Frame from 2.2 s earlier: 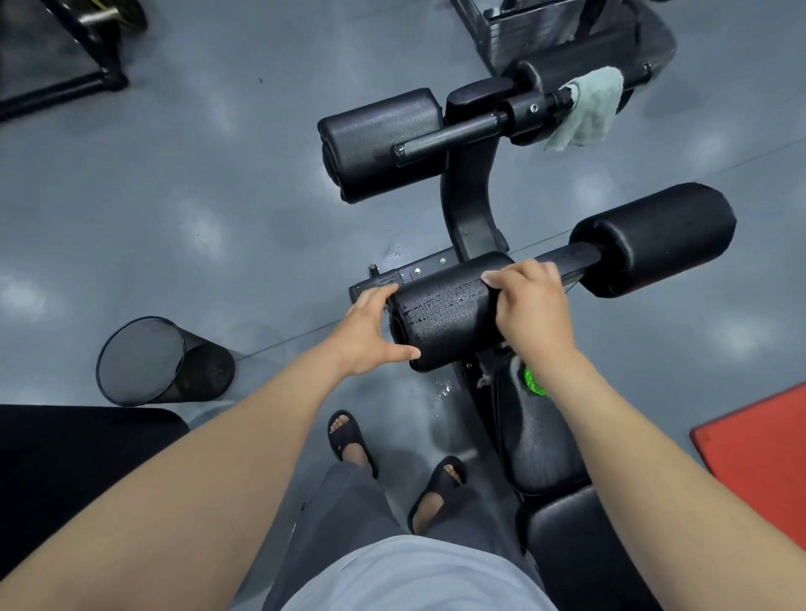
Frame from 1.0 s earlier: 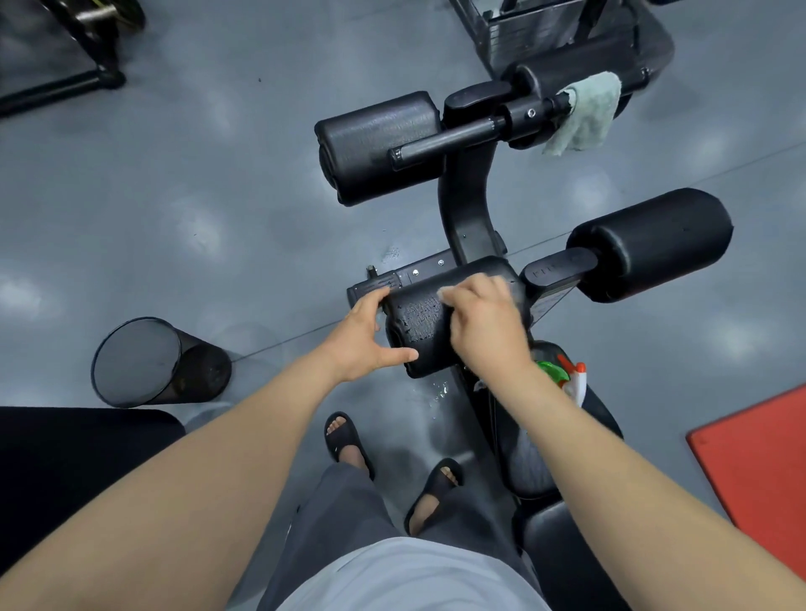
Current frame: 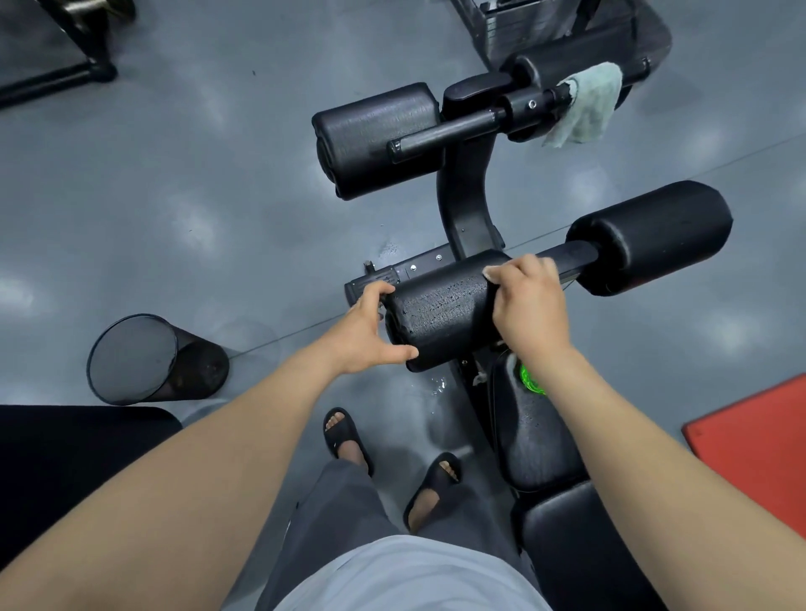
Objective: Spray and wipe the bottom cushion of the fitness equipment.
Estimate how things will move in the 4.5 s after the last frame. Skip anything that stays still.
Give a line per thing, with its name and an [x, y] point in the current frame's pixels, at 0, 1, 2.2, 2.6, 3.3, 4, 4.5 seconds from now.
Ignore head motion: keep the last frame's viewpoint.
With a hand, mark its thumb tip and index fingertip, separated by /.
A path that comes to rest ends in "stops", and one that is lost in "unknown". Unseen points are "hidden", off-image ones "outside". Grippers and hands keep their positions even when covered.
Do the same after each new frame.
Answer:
beige cloth: [490, 272] [486, 275] [451, 286] [480, 273] [423, 302] [430, 298] [422, 298]
left hand: [417, 355]/[391, 294] [412, 352]/[387, 287] [409, 345]/[392, 297] [413, 351]/[397, 291] [419, 364]/[388, 289] [420, 371]/[392, 296] [418, 371]/[392, 300]
right hand: [512, 287]/[495, 274] [510, 291]/[489, 274] [473, 303]/[450, 288] [506, 282]/[485, 274] [446, 317]/[424, 307] [457, 303]/[434, 299] [449, 305]/[425, 302]

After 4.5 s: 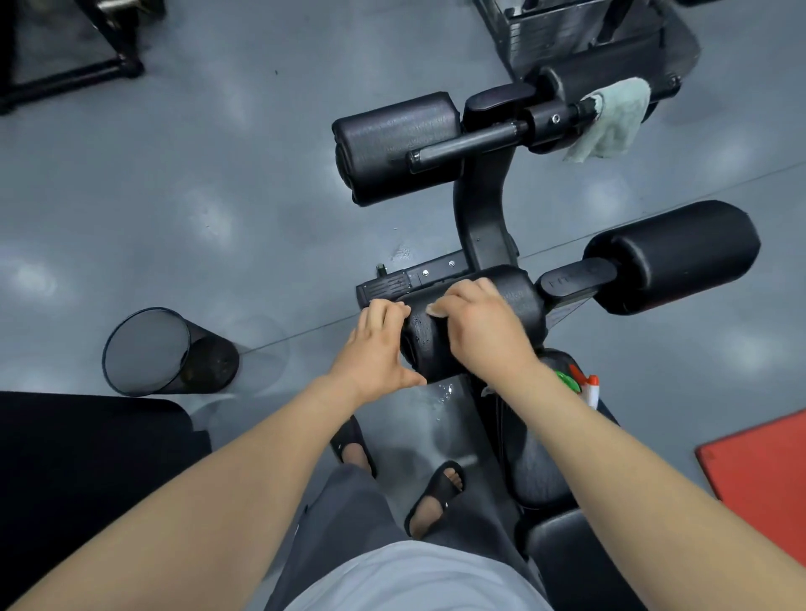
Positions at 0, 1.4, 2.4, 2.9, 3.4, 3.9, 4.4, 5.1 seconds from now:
beige cloth: [435, 310] [541, 334] [544, 266] [546, 268] [562, 260] [541, 249] [467, 133] [493, 158]
left hand: [427, 383]/[404, 310] [465, 330]/[462, 298] [521, 265]/[517, 250] [497, 248]/[502, 264] [536, 233]/[534, 232] [502, 204]/[512, 204] [427, 70]/[429, 41] [478, 156]/[486, 146]
right hand: [461, 319]/[437, 314] [546, 320]/[544, 319] [589, 232]/[581, 247] [616, 217]/[591, 238] [615, 273]/[612, 256] [594, 256]/[586, 246] [491, 160]/[488, 164] [573, 213]/[565, 218]

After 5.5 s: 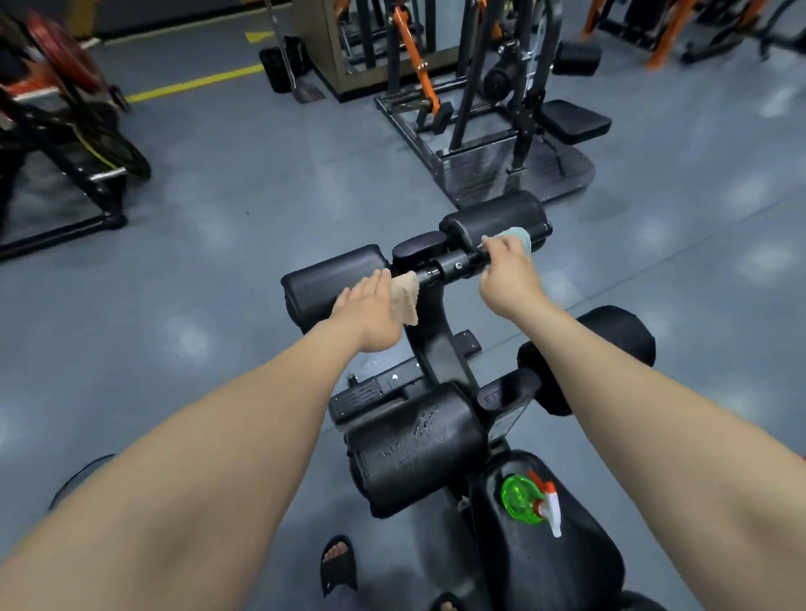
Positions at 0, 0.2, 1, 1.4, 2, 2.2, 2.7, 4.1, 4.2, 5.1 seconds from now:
light green cloth: [516, 239] [491, 258] [449, 365] [451, 426] [446, 447] [451, 463] [449, 413] [374, 448] [374, 453] [436, 410]
left hand: [396, 317]/[381, 271] [396, 334]/[384, 269] [421, 362]/[424, 322] [442, 409]/[441, 416] [426, 472]/[435, 473] [406, 477]/[436, 481] [345, 457]/[353, 438] [334, 458]/[352, 435] [336, 452]/[352, 433] [355, 475]/[351, 453]
right hand: [491, 270]/[488, 240] [489, 283]/[494, 252] [468, 342]/[455, 345] [476, 384]/[455, 415] [457, 442]/[430, 443] [447, 462]/[434, 452] [438, 449]/[440, 427] [384, 496]/[355, 475] [393, 500]/[361, 481] [446, 445]/[426, 419]

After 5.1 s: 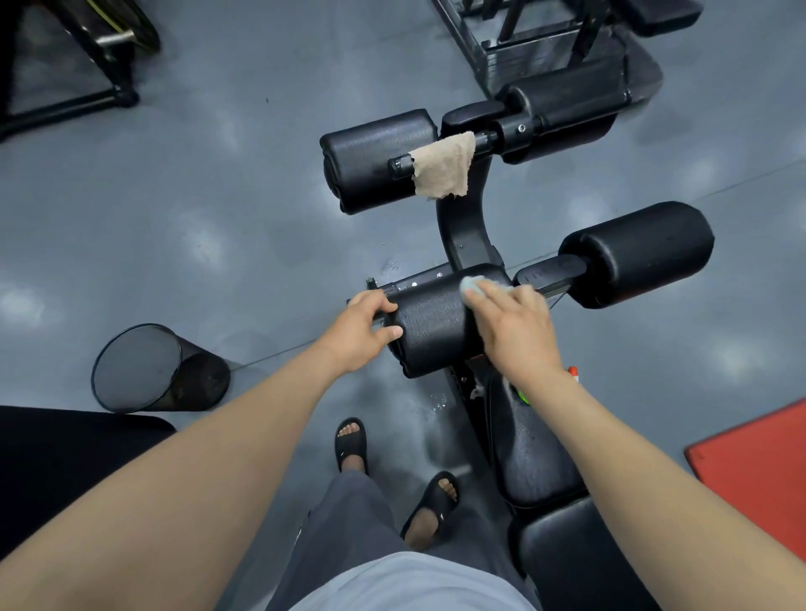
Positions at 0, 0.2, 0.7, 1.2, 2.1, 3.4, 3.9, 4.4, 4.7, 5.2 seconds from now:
light green cloth: [474, 289] [479, 283] [485, 278] [467, 283] [392, 317] [485, 289] [491, 279] [493, 278] [427, 301] [417, 302]
left hand: [393, 334]/[389, 316] [396, 336]/[391, 311] [396, 337]/[386, 298] [397, 338]/[387, 300] [359, 352]/[389, 313] [403, 337]/[392, 314] [407, 344]/[394, 319] [409, 352]/[396, 323] [410, 351]/[384, 311] [409, 353]/[375, 319]
right hand: [486, 314]/[469, 287] [493, 320]/[473, 290] [511, 311]/[487, 280] [498, 306]/[470, 283] [412, 343]/[389, 327] [510, 327]/[485, 289] [518, 313]/[495, 287] [518, 302]/[496, 285] [451, 323]/[432, 310] [435, 327]/[421, 318]

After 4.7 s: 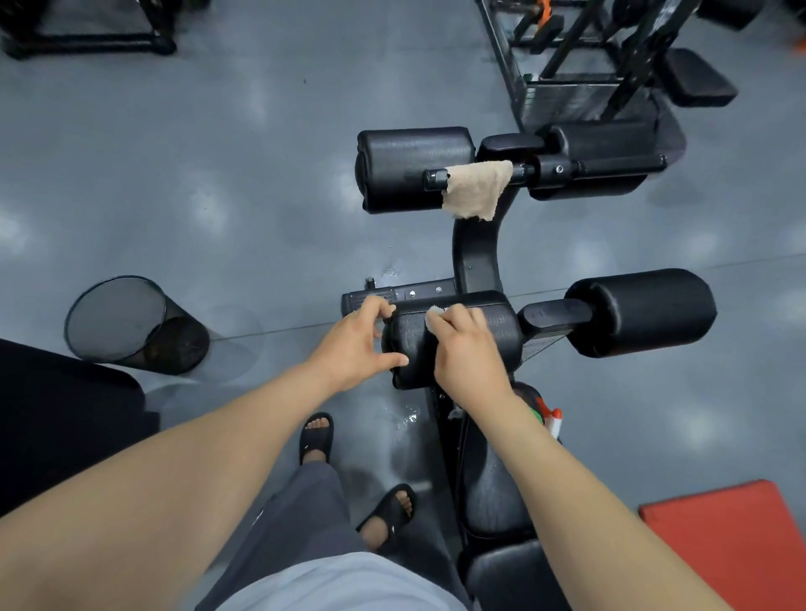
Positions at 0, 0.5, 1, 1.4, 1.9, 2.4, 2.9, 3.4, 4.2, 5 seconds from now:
light green cloth: [435, 316] [425, 315] [405, 322] [452, 321] [477, 316] [456, 316] [458, 311] [482, 308] [426, 322] [503, 329]
left hand: [407, 362]/[389, 318] [405, 364]/[379, 323] [409, 368]/[392, 303] [405, 368]/[391, 305] [407, 369]/[394, 307] [408, 374]/[393, 309] [408, 377]/[393, 311] [406, 380]/[397, 311] [409, 353]/[399, 309] [413, 372]/[398, 305]
right hand: [455, 343]/[436, 326] [439, 344]/[424, 332] [424, 348]/[407, 337] [475, 349]/[449, 325] [498, 344]/[476, 318] [477, 338]/[457, 319] [477, 331]/[459, 319] [504, 330]/[485, 315] [424, 361]/[422, 328] [517, 327]/[523, 319]

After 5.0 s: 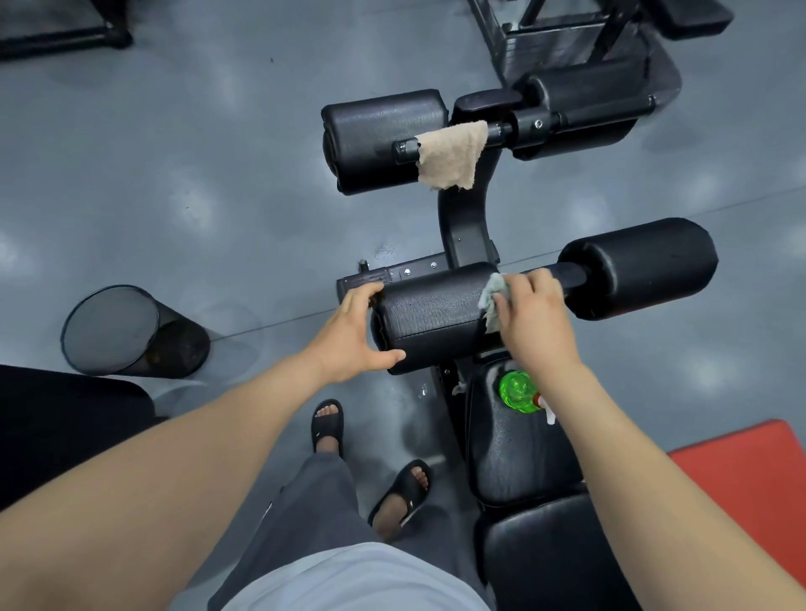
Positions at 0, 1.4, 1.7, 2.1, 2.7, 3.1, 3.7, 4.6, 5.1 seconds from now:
light green cloth: [492, 302] [418, 304] [481, 287] [401, 301] [415, 297] [404, 299] [445, 283] [473, 289] [489, 285]
left hand: [403, 356]/[382, 289] [405, 363]/[383, 292] [401, 359]/[383, 292] [393, 355]/[372, 287] [393, 361]/[374, 297] [388, 349]/[372, 294] [380, 324]/[375, 302] [382, 306]/[381, 282] [385, 322]/[378, 292]
right hand: [506, 299]/[513, 290] [435, 333]/[414, 315] [499, 309]/[483, 297] [414, 316]/[403, 305] [427, 307]/[418, 296] [412, 296]/[409, 297] [452, 276]/[454, 291] [483, 300]/[473, 287] [506, 305]/[495, 287]

